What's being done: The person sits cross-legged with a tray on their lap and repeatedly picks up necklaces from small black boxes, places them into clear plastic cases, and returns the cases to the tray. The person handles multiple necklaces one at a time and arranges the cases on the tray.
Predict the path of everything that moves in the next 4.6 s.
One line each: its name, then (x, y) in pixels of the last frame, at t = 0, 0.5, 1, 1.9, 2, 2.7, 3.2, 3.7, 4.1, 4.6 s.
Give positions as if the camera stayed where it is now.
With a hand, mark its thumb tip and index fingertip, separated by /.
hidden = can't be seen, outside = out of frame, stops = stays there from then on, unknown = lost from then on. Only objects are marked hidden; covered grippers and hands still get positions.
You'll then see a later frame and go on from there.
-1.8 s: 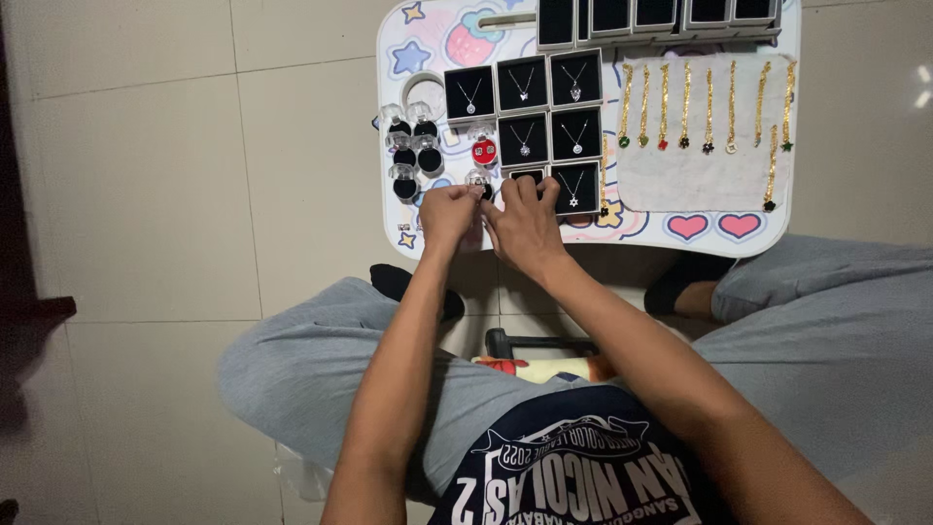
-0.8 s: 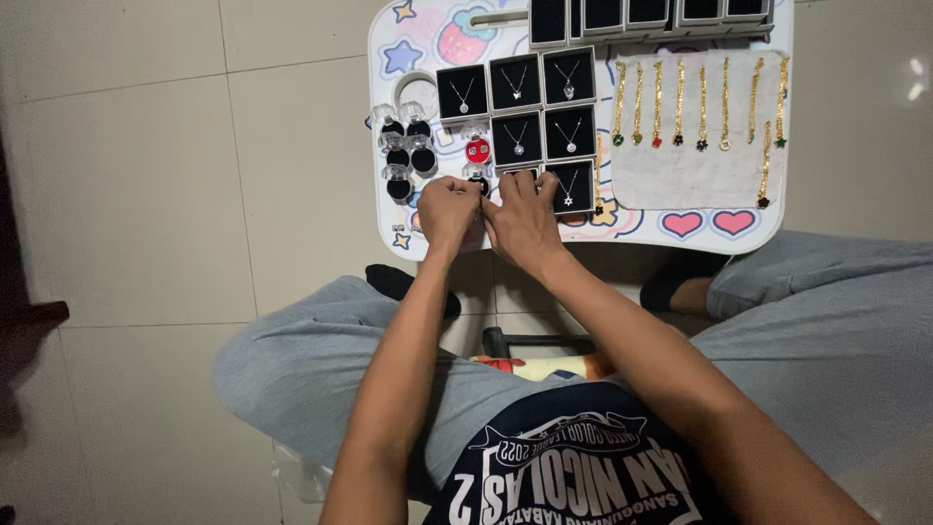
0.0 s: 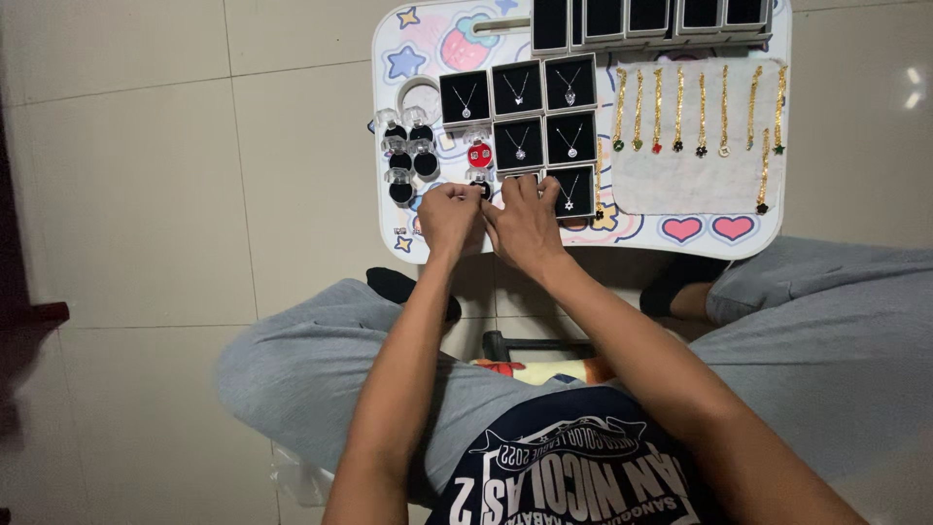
clear plastic case with black insert: (480, 185) (477, 187) (476, 188) (475, 189) (476, 189) (461, 192) stops
small square silver stud earring: hidden hidden hidden hidden hidden hidden (484, 212) (475, 194) (528, 168) (556, 168)
left hand: (475, 188)/(469, 191) (482, 205)/(461, 183) (485, 205)/(467, 190) (482, 204)/(464, 189) (483, 206)/(465, 190) (448, 214)/(431, 196) (447, 232)/(435, 214) (460, 218)/(444, 196) (534, 196)/(528, 151) (550, 184)/(554, 161)
right hand: (487, 219)/(484, 204) (487, 205)/(488, 193) (490, 200)/(483, 192) (494, 206)/(497, 200) (497, 208)/(499, 199) (492, 222)/(496, 217) (490, 219)/(491, 220) (479, 201)/(481, 194) (541, 175)/(537, 170) (564, 181)/(556, 172)

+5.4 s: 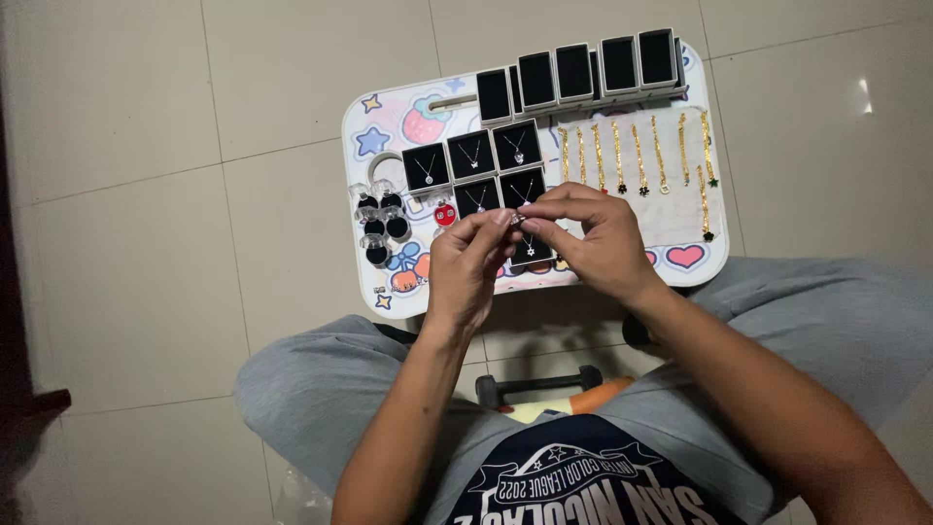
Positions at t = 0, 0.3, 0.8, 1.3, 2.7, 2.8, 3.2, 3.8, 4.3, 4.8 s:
left hand: (498, 218)/(511, 214) (504, 218)/(516, 219) (520, 231)/(520, 230) (490, 213)/(520, 223) (508, 222)/(522, 221) (510, 220)/(522, 222) (503, 217)/(519, 219) (493, 214)/(516, 224) (485, 213)/(497, 213) (494, 213)/(501, 201)
right hand: (531, 230)/(524, 211) (529, 229)/(522, 219) (532, 238)/(519, 229) (536, 230)/(528, 224) (533, 227)/(521, 211) (533, 227)/(521, 211) (523, 238)/(517, 212) (520, 226)/(517, 210) (517, 217)/(511, 203) (517, 218)/(508, 208)

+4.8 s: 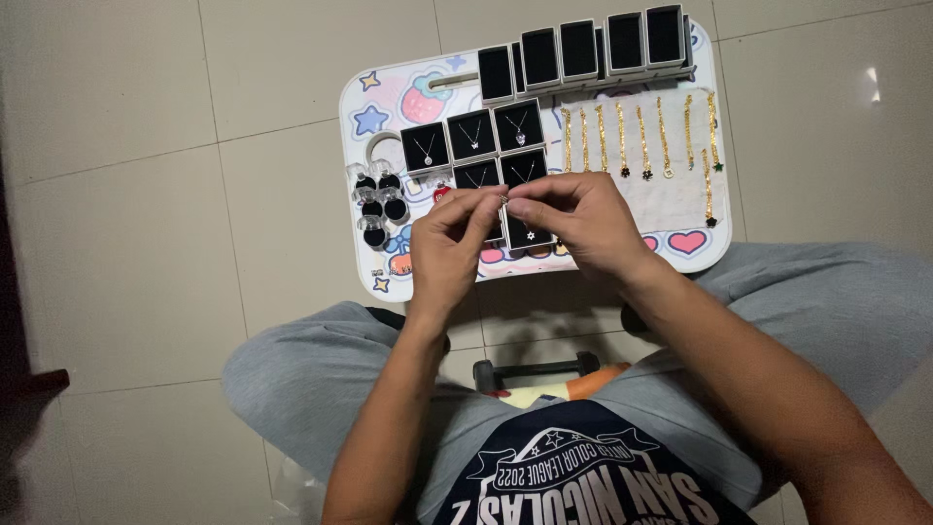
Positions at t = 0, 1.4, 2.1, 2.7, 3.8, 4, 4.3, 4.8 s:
small square silver stud earring: (504, 197) (512, 204) (515, 203) (486, 210) (468, 211) (468, 212) hidden hidden
left hand: (495, 203)/(503, 190) (499, 213)/(508, 202) (498, 209)/(515, 206) (476, 215)/(491, 214) (469, 238)/(438, 194) (474, 234)/(441, 191) stops
right hand: (518, 208)/(509, 198) (532, 214)/(522, 198) (524, 217)/(520, 194) (491, 223)/(493, 208) (471, 218)/(472, 213) stops

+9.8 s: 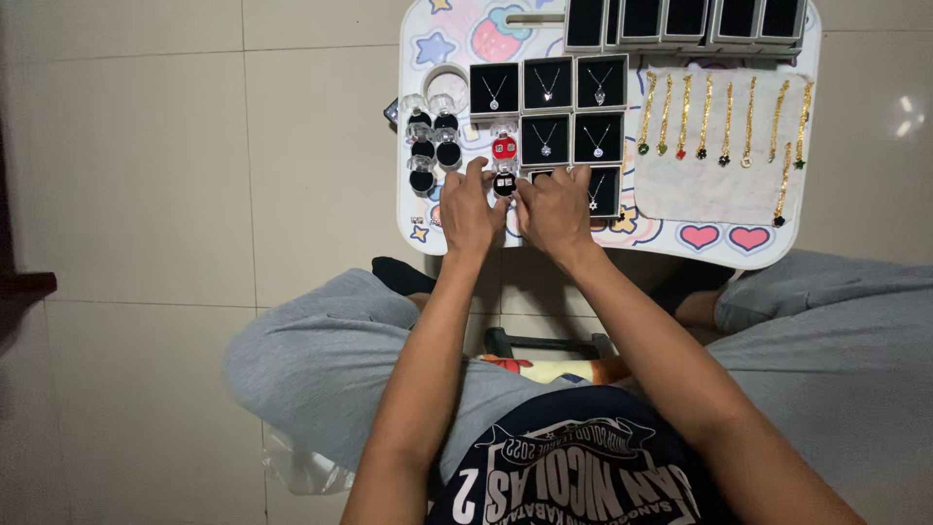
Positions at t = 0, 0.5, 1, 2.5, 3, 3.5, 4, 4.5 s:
left hand: (505, 202)/(485, 161) (502, 200)/(485, 159) (505, 197)/(486, 159) (501, 195)/(490, 176) (480, 178)/(474, 158) (474, 169)/(469, 139) (470, 167)/(464, 141) (476, 170)/(469, 151)
right hand: (518, 197)/(518, 185) (514, 202)/(517, 190) (515, 203)/(518, 189) (515, 186)/(513, 178) (519, 169)/(520, 158) (514, 181)/(516, 161) (513, 189)/(516, 175) (504, 201)/(516, 184)

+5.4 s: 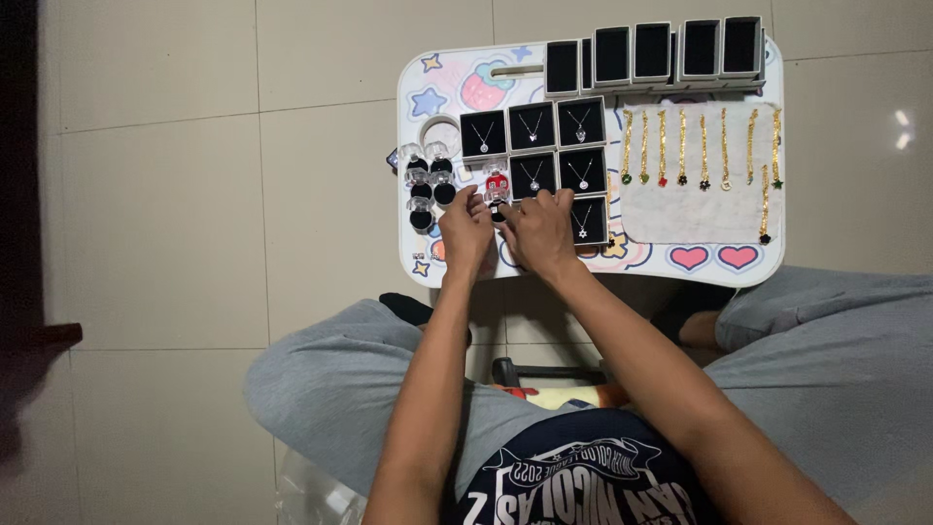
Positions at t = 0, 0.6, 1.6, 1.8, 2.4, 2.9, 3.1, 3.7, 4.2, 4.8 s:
clear plastic case with black insert: (421, 216) (421, 216) (421, 216) (421, 216) (421, 216) (421, 216) (421, 216) (421, 216) (404, 213) (510, 227)
left hand: (481, 208)/(474, 186) (487, 211)/(476, 186) (486, 213)/(475, 187) (483, 210)/(470, 187) (465, 217)/(456, 232) (431, 306)/(415, 261) (377, 268)/(355, 215) (429, 232)/(392, 211) (429, 220)/(404, 210) (528, 244)/(496, 223)
right hand: (499, 227)/(500, 209) (496, 228)/(501, 211) (498, 227)/(502, 211) (500, 225)/(506, 207) (582, 206)/(586, 214) (547, 256)/(534, 209) (521, 250)/(502, 206) (432, 212)/(423, 194) (444, 213)/(437, 194) (540, 221)/(530, 236)

